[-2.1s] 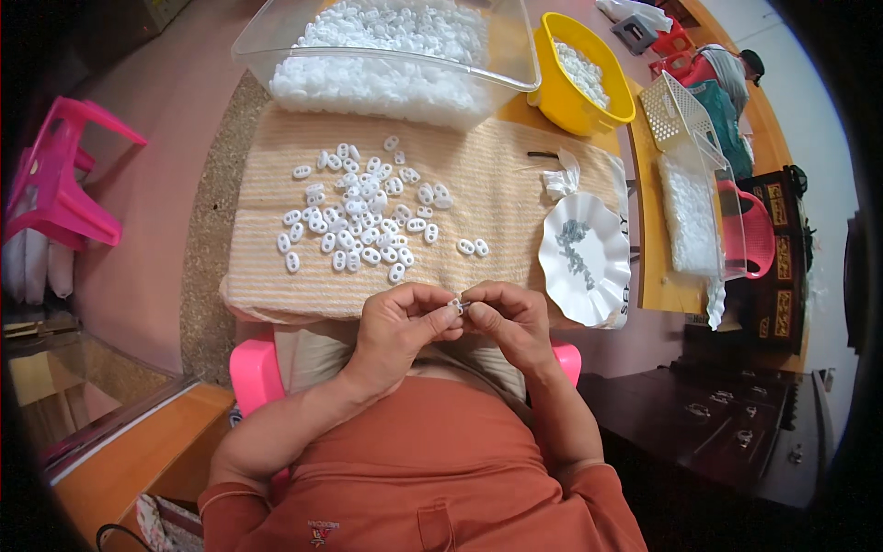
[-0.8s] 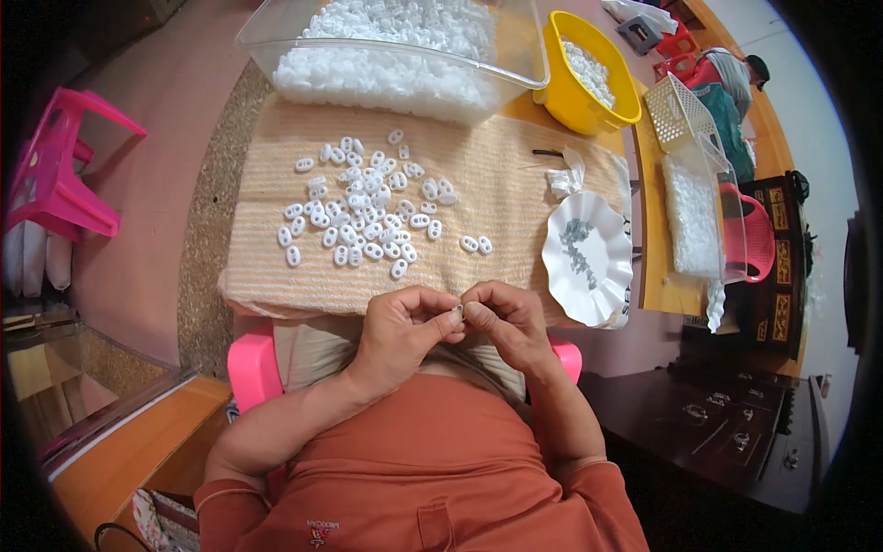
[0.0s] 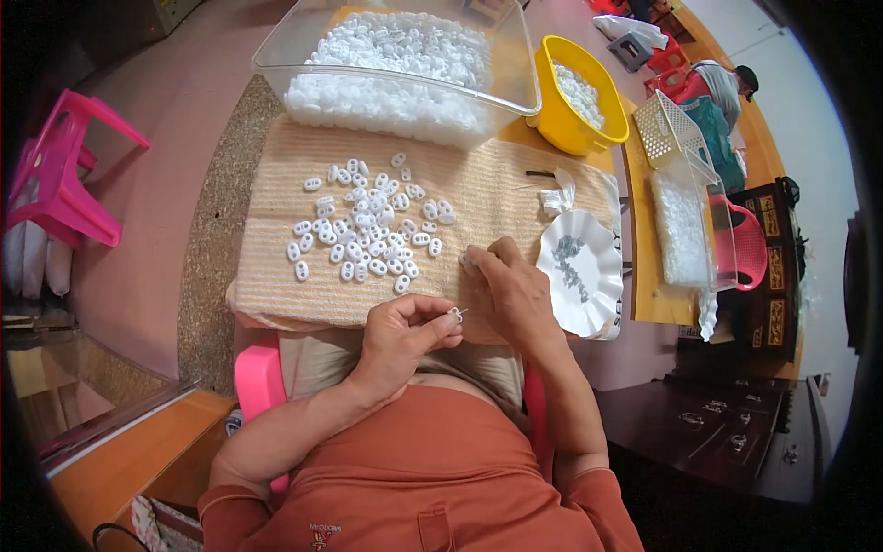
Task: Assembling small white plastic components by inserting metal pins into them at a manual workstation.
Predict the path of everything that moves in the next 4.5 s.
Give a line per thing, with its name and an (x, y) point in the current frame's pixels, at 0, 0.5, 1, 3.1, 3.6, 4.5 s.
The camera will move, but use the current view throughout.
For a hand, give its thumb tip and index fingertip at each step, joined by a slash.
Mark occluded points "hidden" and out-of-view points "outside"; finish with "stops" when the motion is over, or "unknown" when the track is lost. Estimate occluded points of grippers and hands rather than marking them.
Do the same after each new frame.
white oval two-hole plastic shell: (468, 258) (469, 270) (471, 282) (469, 302) (467, 304) (461, 309)
right hand: (481, 272)/(477, 260) (471, 280)/(468, 269) (478, 297)/(471, 270) (476, 314)/(463, 291) (474, 315)/(460, 293) (468, 323)/(454, 298)

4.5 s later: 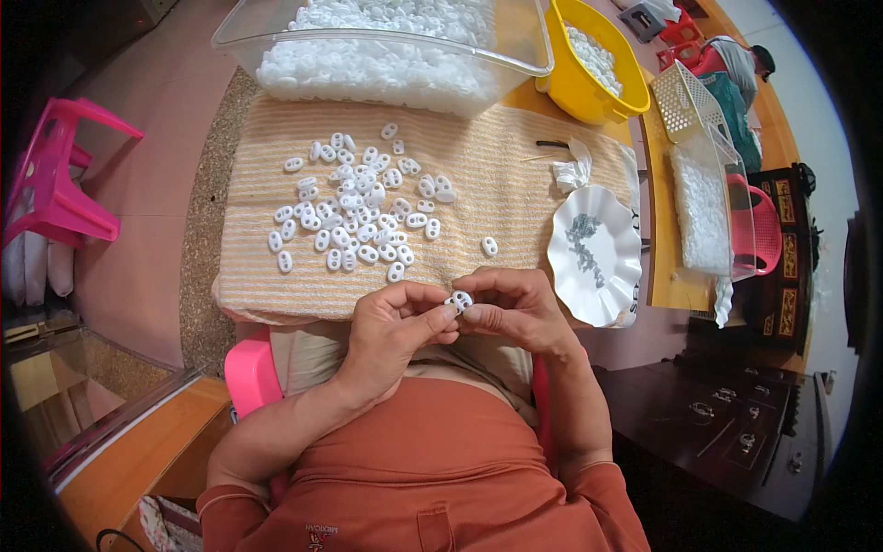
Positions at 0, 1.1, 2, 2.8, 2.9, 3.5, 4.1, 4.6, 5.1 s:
white oval two-hole plastic shell: (462, 299) (464, 308) (464, 310) (466, 321) (466, 322) (468, 318) hidden hidden hidden
small white plastic insert: (451, 304) (452, 310) (452, 313) (457, 322) (457, 324) hidden hidden hidden hidden
left hand: (446, 309)/(447, 296) (450, 317)/(451, 305) (451, 321)/(450, 309) (455, 330)/(443, 312) (456, 331)/(444, 313) (451, 322)/(451, 317) (452, 314)/(459, 308) (449, 305)/(456, 297) (450, 306)/(456, 300)
right hand: (471, 315)/(455, 286) (471, 319)/(455, 294) (472, 323)/(456, 298) (474, 337)/(458, 309) (474, 339)/(458, 310) (466, 333)/(467, 308) (645, 92)/(647, 85) (589, 239)/(591, 226) (578, 254)/(579, 248)

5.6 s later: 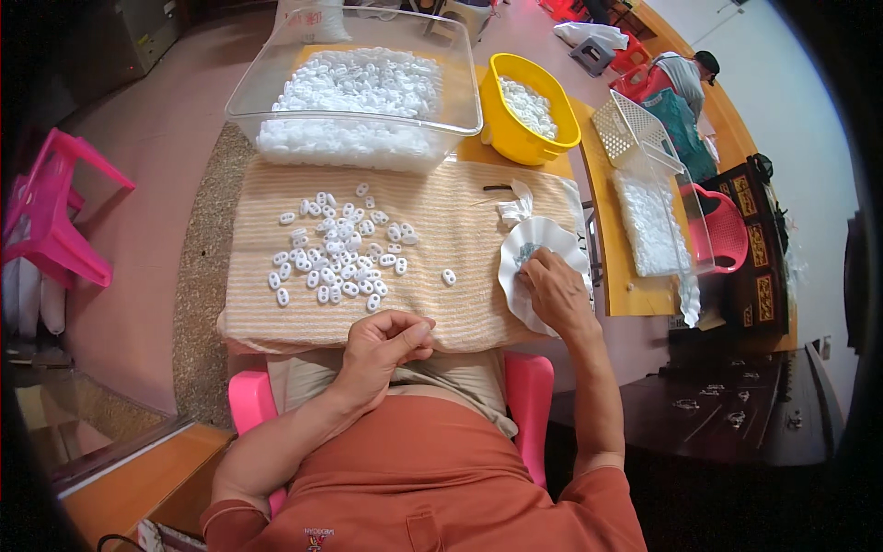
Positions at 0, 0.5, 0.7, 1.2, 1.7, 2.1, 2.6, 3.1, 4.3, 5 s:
small white plastic insert: hidden hidden hidden hidden hidden hidden hidden hidden (376, 274) (401, 297)
small metal spring pin: hidden hidden (528, 274) (535, 269) (521, 291) (504, 301) (485, 317) (476, 324) (470, 326) (463, 328)
left hand: (421, 327)/(426, 325) (423, 327)/(428, 325) (424, 328)/(429, 326) (423, 332)/(423, 323) (369, 290)/(374, 278) (359, 285)/(364, 274) (374, 276)/(375, 265) (372, 262)/(371, 252) (371, 276)/(371, 267) (398, 307)/(400, 291)
right hand: (529, 276)/(530, 273) (527, 278)/(534, 277) (536, 278)/(538, 276) (546, 278)/(542, 269) (531, 298)/(532, 291) (510, 312)/(513, 304) (494, 318)/(497, 312) (486, 325)/(488, 318) (479, 328)/(481, 323) (470, 330)/(468, 326)

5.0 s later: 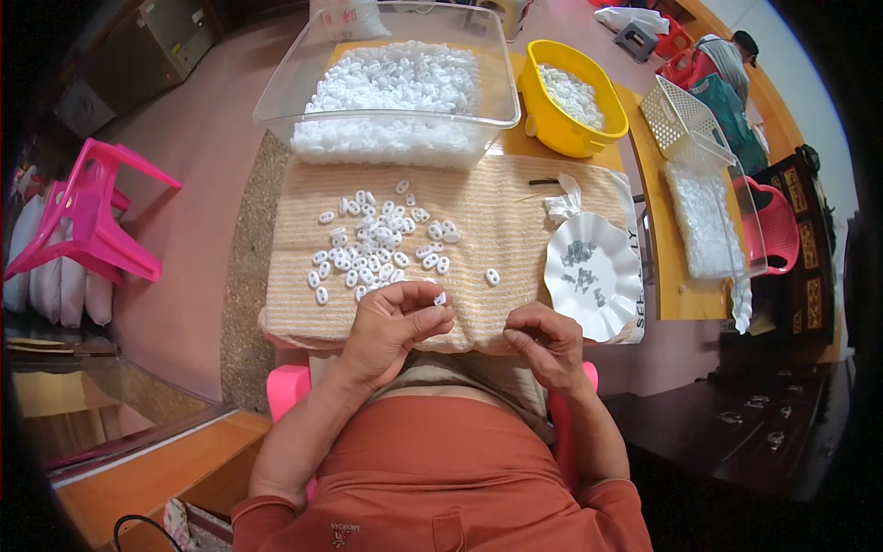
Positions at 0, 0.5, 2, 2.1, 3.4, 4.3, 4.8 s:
small white plastic insert: (440, 298) hidden (467, 326) stops
small metal spring pin: (505, 330) (504, 329) (473, 325) stops
left hand: (436, 308)/(439, 291) (439, 309)/(446, 303) (459, 331)/(464, 315) (458, 331)/(464, 315) (462, 334)/(469, 323) unknown
right hand: (512, 333)/(510, 328) (513, 333)/(512, 327) (483, 326)/(479, 319) (482, 326)/(478, 320) (479, 334)/(475, 332) (479, 331)/(479, 333) (485, 327)/(476, 325)

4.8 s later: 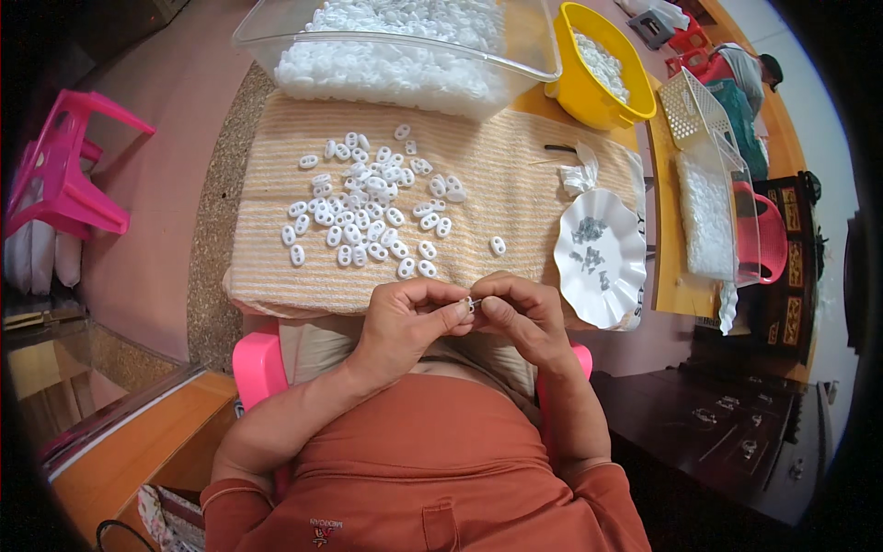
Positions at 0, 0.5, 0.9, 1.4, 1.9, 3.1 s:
white oval two-hole plastic shell: (497, 246) (497, 246) (497, 246) (493, 248) (486, 258) (482, 283)
right hand: (485, 302)/(474, 299) (483, 305)/(474, 297) (507, 263)/(509, 247) (498, 258)/(500, 246) (500, 268)/(495, 253) (488, 292)/(481, 269)

